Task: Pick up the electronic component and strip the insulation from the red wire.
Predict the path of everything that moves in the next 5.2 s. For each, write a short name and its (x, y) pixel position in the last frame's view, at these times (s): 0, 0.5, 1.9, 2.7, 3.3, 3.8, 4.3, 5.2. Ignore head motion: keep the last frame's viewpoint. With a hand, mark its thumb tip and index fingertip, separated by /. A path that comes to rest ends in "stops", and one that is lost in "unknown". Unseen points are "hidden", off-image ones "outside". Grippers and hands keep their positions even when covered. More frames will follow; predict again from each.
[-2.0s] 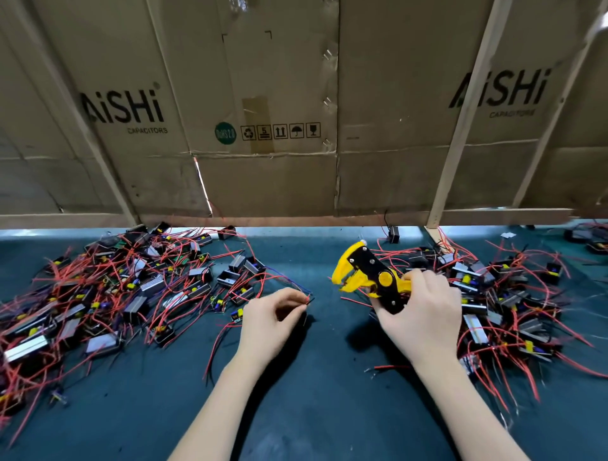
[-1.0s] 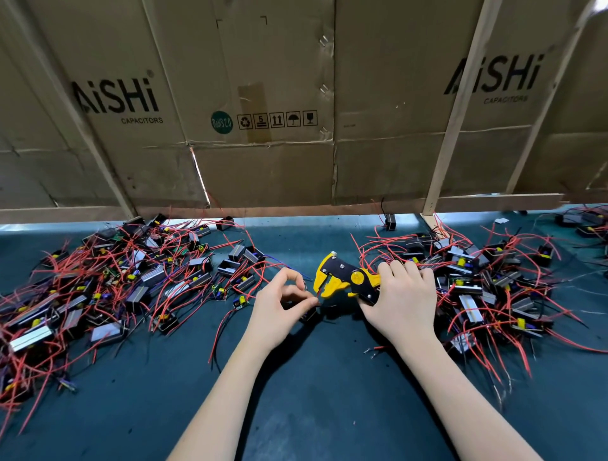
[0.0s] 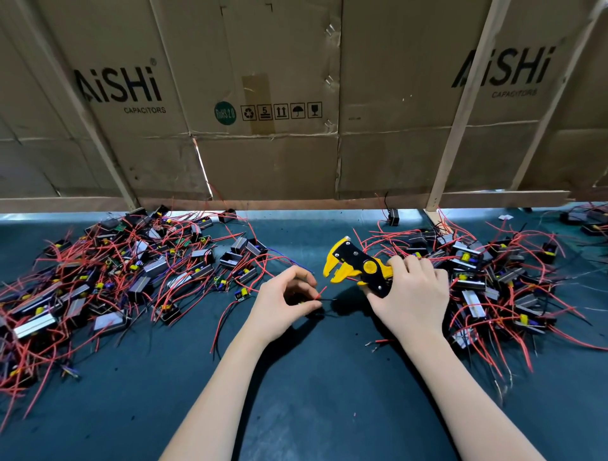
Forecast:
yellow and black wire stripper: (361, 267) (360, 275) (342, 319) (380, 271) (384, 260) (385, 259) (383, 260) (353, 286)
black component with red wires: (308, 307) (308, 307) (400, 219) hidden hidden hidden hidden hidden
black component with red wires: hidden hidden hidden hidden (247, 280) (269, 286) (289, 269) (306, 322)
black component with blue wire: (256, 247) (256, 247) (256, 247) (256, 247) (256, 247) (265, 259) stops
left hand: (320, 304)/(312, 287) (318, 298)/(306, 287) (388, 219)/(391, 229) (231, 285)/(232, 284) (253, 287)/(246, 271) (261, 271)/(260, 269) (272, 268)/(290, 258) (306, 298)/(300, 302)
right hand: (368, 287)/(399, 275) (374, 296)/(395, 281) (358, 308)/(368, 291) (352, 289)/(356, 294) (359, 284)/(356, 299) (359, 281)/(356, 294) (358, 281)/(356, 293) (354, 298)/(373, 292)

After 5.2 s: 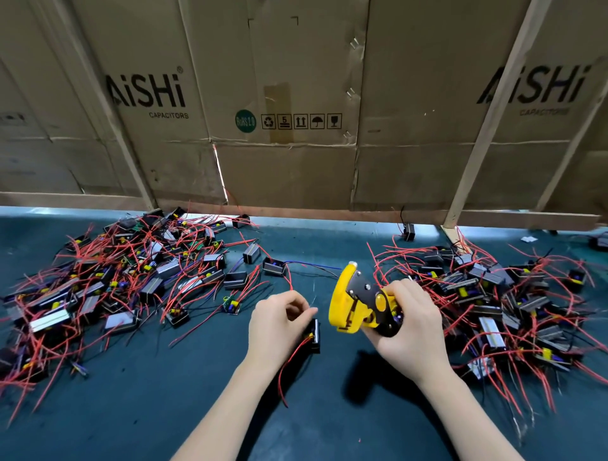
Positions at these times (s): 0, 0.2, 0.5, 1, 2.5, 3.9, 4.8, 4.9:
yellow and black wire stripper: (364, 304) (359, 305) (365, 301) (364, 296) (357, 305) (341, 310) (380, 287) (398, 282)
black component with red wires: (313, 336) (315, 338) (265, 314) (212, 292) (221, 299) stops
black component with red wires: hidden hidden hidden hidden hidden hidden (285, 280) (286, 304)
left hand: (315, 312)/(309, 316) (319, 319)/(317, 317) (266, 300)/(267, 298) (219, 251)/(216, 261) (139, 240)/(128, 227) (165, 251)/(149, 238) (290, 271)/(288, 289) (292, 289)/(287, 301)
right hand: (365, 316)/(384, 311) (364, 318)/(382, 312) (365, 318)/(386, 312) (363, 313)/(383, 309) (357, 324)/(374, 312) (350, 328)/(365, 310) (363, 304)/(387, 312) (367, 292)/(386, 310)

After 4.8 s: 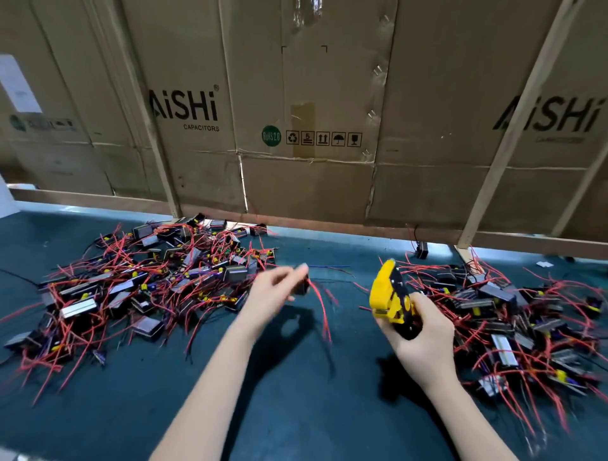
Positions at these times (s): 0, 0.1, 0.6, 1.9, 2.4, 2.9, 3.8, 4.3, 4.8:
yellow and black wire stripper: (393, 298) (411, 293) (400, 293) (382, 300) (384, 298) stops
black component with red wires: (300, 285) (299, 310) (297, 320) (322, 348) (325, 355) (330, 361) (328, 358) (336, 359) (325, 356)
left hand: (306, 276)/(302, 295) (306, 295)/(300, 307) (283, 303)/(300, 291) (332, 317)/(339, 319) (335, 319)/(340, 321) (340, 323)/(341, 326) (324, 343)/(345, 325) (340, 343)/(344, 344) (339, 320)/(336, 340)
right hand: (376, 313)/(400, 322) (380, 300)/(398, 320) (374, 313)/(369, 320) (395, 326)/(428, 319) (392, 329)/(427, 327) (388, 327)/(427, 326) (383, 318)/(421, 332) (390, 326)/(431, 323) (394, 323)/(431, 320)

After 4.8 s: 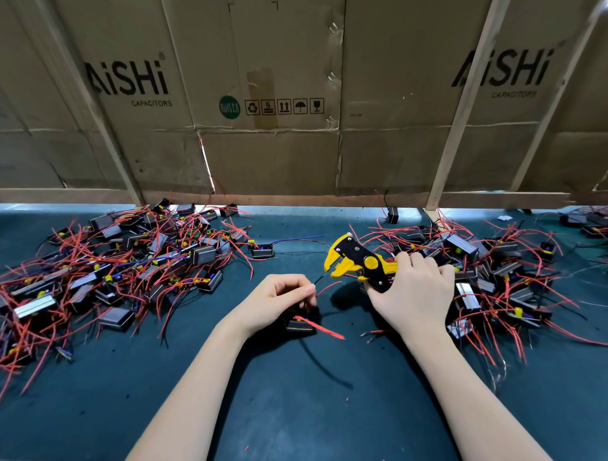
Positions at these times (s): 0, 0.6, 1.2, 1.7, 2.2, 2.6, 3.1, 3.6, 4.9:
yellow and black wire stripper: (361, 262) (355, 266) (363, 260) (354, 302) (351, 280) (356, 270) (358, 266) (345, 279) (341, 274)
black component with red wires: (302, 323) (298, 324) (299, 326) (432, 211) hidden hidden hidden hidden hidden
left hand: (313, 287)/(312, 306) (315, 287)/(314, 308) (308, 286)/(307, 305) (384, 209)/(400, 195) (155, 220)/(163, 215) (160, 243)/(153, 242) (147, 232)/(132, 213) (208, 225)/(216, 208) (193, 231)/(188, 231)
right hand: (368, 285)/(402, 277) (360, 291)/(395, 288) (367, 279)/(402, 270) (363, 278)/(376, 270) (352, 282)/(365, 269) (357, 277)/(371, 269) (358, 278)/(374, 268) (347, 285)/(362, 271) (347, 286)/(367, 272)

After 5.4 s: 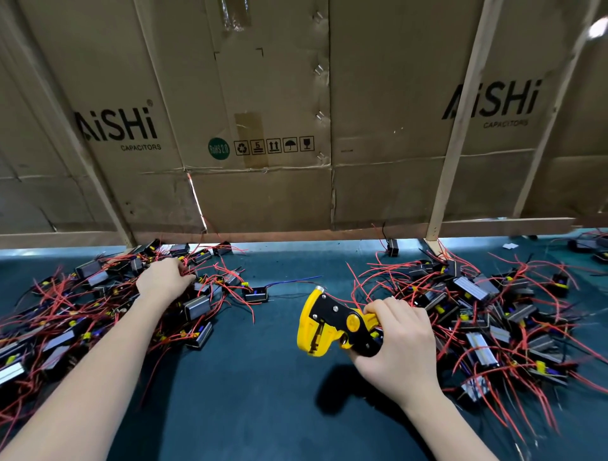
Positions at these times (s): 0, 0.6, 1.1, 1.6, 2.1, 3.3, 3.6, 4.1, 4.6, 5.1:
yellow and black wire stripper: (339, 324) (341, 322) (356, 304) (391, 300) (349, 317) (376, 298) (377, 299) (374, 302) (371, 304) (370, 304)
black and silver component with red wires: hidden (205, 249) (283, 315) (309, 353) (302, 362) (303, 352) hidden hidden hidden hidden
left hand: (192, 275)/(179, 277) (197, 249)/(195, 249) (285, 322)/(276, 316) (316, 349)/(280, 355) (313, 340)/(289, 353) (323, 355)/(316, 354) (309, 339)/(311, 343) (319, 332)/(324, 338) stops
right hand: (345, 339)/(368, 322) (347, 337)/(367, 321) (359, 323)/(383, 311) (349, 321)/(349, 339) (328, 344)/(352, 350) (388, 324)/(424, 311) (388, 325)/(423, 312) (387, 328)/(422, 316) (380, 329)/(416, 322) (374, 330)/(410, 333)

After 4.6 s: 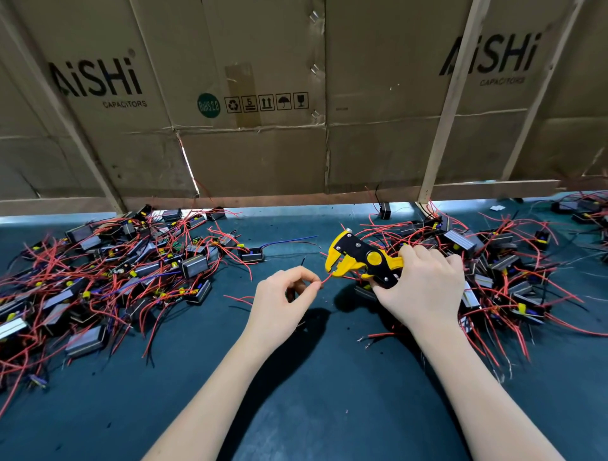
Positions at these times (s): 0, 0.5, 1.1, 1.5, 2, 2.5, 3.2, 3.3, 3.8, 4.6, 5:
yellow and black wire stripper: (365, 259) (363, 259) (369, 254) (361, 257) (352, 263) (356, 263) (358, 262) (369, 251) (408, 293) (350, 260) (365, 252)
black and silver component with red wires: hidden hidden (302, 320) (302, 331) (293, 337) (293, 337) (294, 338) (294, 340) (370, 290) (398, 283) (398, 283)
black and silver component with red wires: (195, 266) (195, 266) (195, 266) (195, 266) (195, 266) (195, 266) (195, 266) (195, 266) (195, 266) (241, 251) (286, 296)
left hand: (316, 285)/(321, 289) (315, 284)/(319, 290) (302, 284)/(306, 274) (318, 285)/(327, 298) (312, 295)/(312, 317) (314, 297)/(310, 318) (313, 296)/(311, 312) (310, 291)/(307, 302) (385, 258)/(398, 216) (245, 263)/(244, 252) (279, 293)/(281, 274)
right hand: (373, 282)/(407, 273) (367, 283)/(401, 283) (367, 275)/(403, 273) (366, 278)/(399, 271) (359, 286)/(388, 273) (361, 287)/(392, 282) (363, 280)/(392, 267) (370, 266)/(399, 258) (386, 262)/(402, 254) (318, 303)/(319, 294) (340, 271)/(327, 284)

